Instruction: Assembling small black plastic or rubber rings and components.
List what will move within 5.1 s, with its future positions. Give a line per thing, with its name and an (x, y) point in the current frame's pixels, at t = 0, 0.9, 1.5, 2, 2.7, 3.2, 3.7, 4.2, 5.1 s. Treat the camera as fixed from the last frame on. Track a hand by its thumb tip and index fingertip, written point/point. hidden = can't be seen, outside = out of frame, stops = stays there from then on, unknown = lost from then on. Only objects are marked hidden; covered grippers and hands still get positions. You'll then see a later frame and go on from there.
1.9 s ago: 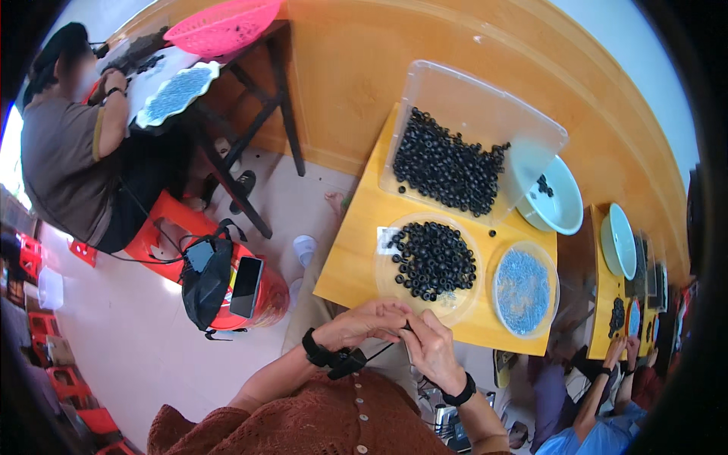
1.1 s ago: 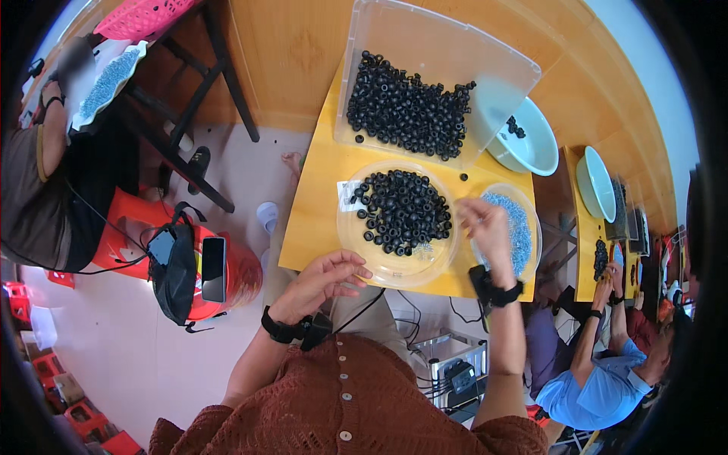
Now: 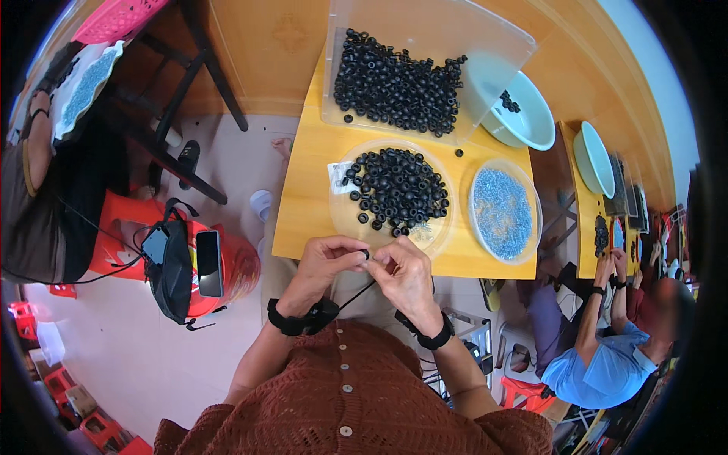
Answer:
small black ring: (365, 255) (368, 260) (368, 273) (365, 281) (360, 274) (355, 262) (363, 254) (369, 256) (369, 259)
left hand: (361, 256)/(367, 247) (364, 256)/(370, 251) (366, 263)/(373, 264) (365, 270)/(372, 271) (359, 264)/(369, 264) (351, 251)/(362, 252) (355, 249)/(362, 243) (360, 254)/(367, 246) (359, 256)/(368, 248)
right hand: (374, 262)/(379, 256) (425, 243)/(425, 239) (378, 267)/(378, 256) (376, 277)/(376, 266) (383, 266)/(383, 259) (390, 259)/(391, 256) (377, 264)/(376, 254) (383, 264)/(378, 250) (378, 260)/(372, 251)

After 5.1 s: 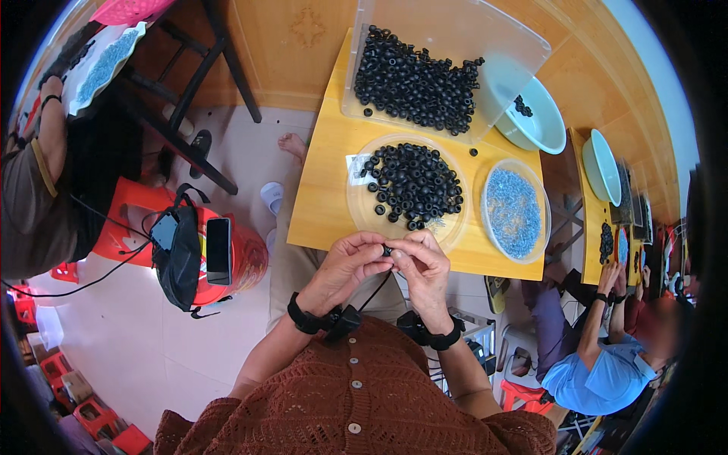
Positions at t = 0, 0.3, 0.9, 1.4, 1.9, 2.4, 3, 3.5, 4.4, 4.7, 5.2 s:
small black ring: (386, 250) (385, 255) (358, 253) (365, 243) (373, 236) (368, 245) (355, 258) (372, 242) (375, 242) stops
small black ring insert: hidden hidden hidden (385, 201) (402, 223) (386, 240) (365, 259) (387, 242) stops
left hand: (376, 247)/(385, 240) (376, 254)/(382, 244) (349, 250)/(354, 243) (357, 242)/(362, 235) (366, 235)/(369, 227) (360, 242)/(366, 234) (345, 256)/(351, 248) (362, 242)/(367, 232) (362, 243)/(370, 232) (364, 242)/(373, 233) (365, 244)/(376, 238)
right hand: (395, 251)/(389, 242) (399, 247)/(396, 243) (385, 196)/(385, 198) (390, 206)/(392, 199) (408, 226)/(402, 217) (394, 241)/(389, 231) (373, 255)/(367, 247) (395, 243)/(391, 234) stops

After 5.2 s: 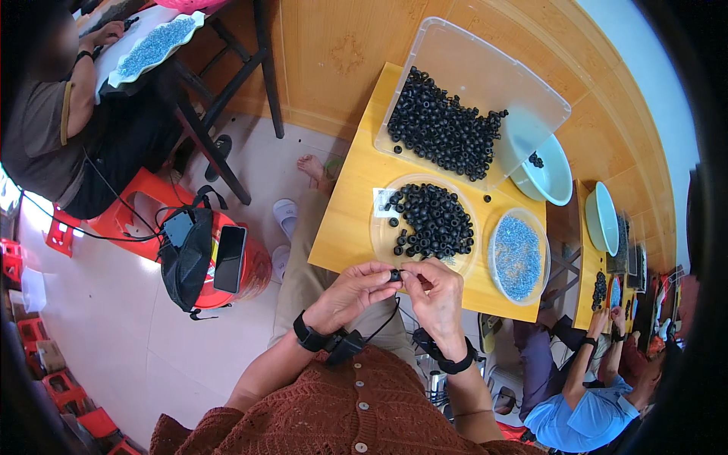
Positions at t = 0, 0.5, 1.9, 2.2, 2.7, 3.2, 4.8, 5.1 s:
small black ring: (395, 275) (393, 278) (389, 272) (388, 279) (376, 270) (372, 304) (433, 277) (554, 199)
small black ring insert: (402, 274) (398, 276) (394, 273) (390, 279) (378, 271) (373, 305) (433, 277) (554, 199)
left hand: (383, 273)/(393, 268) (381, 275)/(390, 270) (384, 273)/(387, 264) (386, 282)/(387, 272) (375, 272)/(372, 259) (371, 302)/(374, 278) (363, 274)/(372, 275) (354, 270)/(363, 272)
right hand: (409, 274)/(406, 267) (408, 275)/(406, 269) (402, 276)/(398, 270) (399, 279)/(396, 274) (390, 273)/(387, 269) (376, 312)/(371, 301) (429, 286)/(436, 275) (547, 202)/(550, 195)

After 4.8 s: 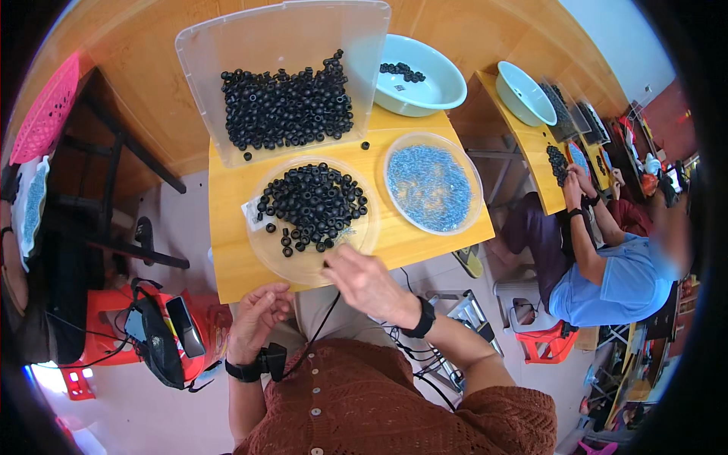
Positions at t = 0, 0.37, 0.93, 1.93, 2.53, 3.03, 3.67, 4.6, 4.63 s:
light turquoise plastic basin: (411, 75) (411, 75) (411, 73) (417, 92) stops
small black ring: (326, 264) (437, 106) hidden hidden hidden hidden hidden hidden hidden
small black ring insert: (326, 264) (437, 106) hidden hidden hidden hidden hidden hidden hidden
left hand: (268, 293)/(283, 286) (263, 291)/(275, 287) (264, 288)/(278, 285) (267, 287)/(279, 282) (267, 288)/(280, 283) (268, 287)/(282, 283) (264, 261)/(270, 256) (298, 240)/(288, 237) (299, 240)/(289, 236)
right hand: (328, 275)/(328, 261) (430, 113)/(432, 105) (413, 109)/(409, 100) (396, 199)/(392, 192) (348, 263)/(332, 262) (343, 266)/(329, 265) (338, 263)/(326, 255) (333, 259)/(328, 254) (333, 257)/(328, 253)

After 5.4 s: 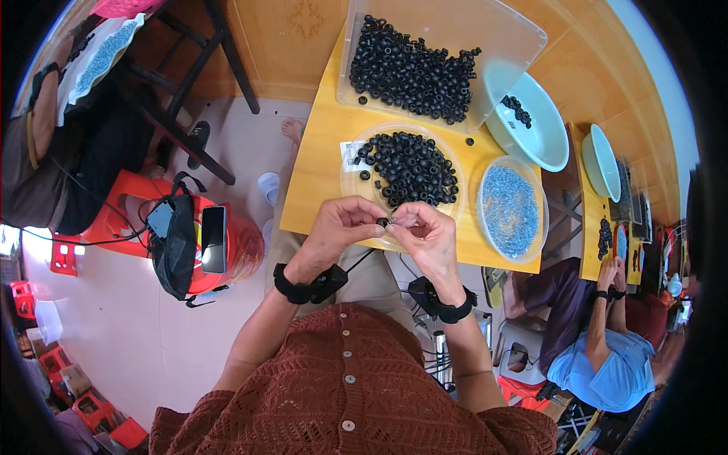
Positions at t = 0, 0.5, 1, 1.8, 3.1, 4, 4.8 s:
small black ring: (383, 222) (383, 231) (358, 226) (351, 224) (374, 223) (378, 222) (373, 229)
small black ring insert: hidden hidden hidden (384, 207) (378, 223) (380, 220) (375, 229)
left hand: (381, 230)/(383, 215) (381, 238)/(387, 224) (354, 229)/(357, 217) (348, 227)/(351, 216) (374, 229)/(374, 221) (369, 223)/(369, 217) (365, 227)/(373, 224)
right hand: (389, 228)/(395, 217) (396, 239)/(396, 229) (388, 186)/(386, 183) (387, 207)/(380, 202) (388, 228)/(381, 220) (375, 230)/(383, 206) (378, 237)/(378, 219)

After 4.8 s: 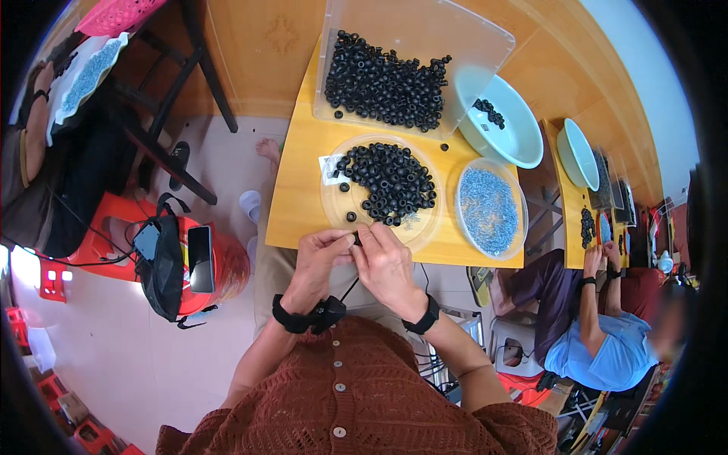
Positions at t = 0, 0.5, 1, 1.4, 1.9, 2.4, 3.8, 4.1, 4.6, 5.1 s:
small black ring: (356, 238) (355, 258) (353, 278) (441, 207) (516, 138) hidden hidden hidden hidden hidden
small black ring insert: (357, 238) (357, 258) (354, 278) (441, 207) (516, 138) hidden hidden hidden hidden hidden
tiny bluish metal pin: hidden hidden hidden hidden hidden hidden (399, 232) (382, 239) (378, 247) (386, 246)
left hand: (347, 236)/(355, 233) (347, 256)/(356, 237) (370, 247)/(382, 252) (374, 251)/(382, 262) (330, 231)/(342, 230) (331, 237)/(341, 238) (391, 228)/(396, 230) (376, 239)/(381, 244) (372, 239)/(378, 242) (350, 223)/(351, 207)
right hand: (361, 246)/(359, 228) (350, 273)/(342, 253) (348, 282)/(351, 276) (347, 285)/(352, 283) (508, 144)/(510, 132) (421, 231)/(422, 227) (407, 230)/(401, 227) (386, 244)/(382, 237) (380, 249)/(383, 240) (388, 251)/(388, 242)

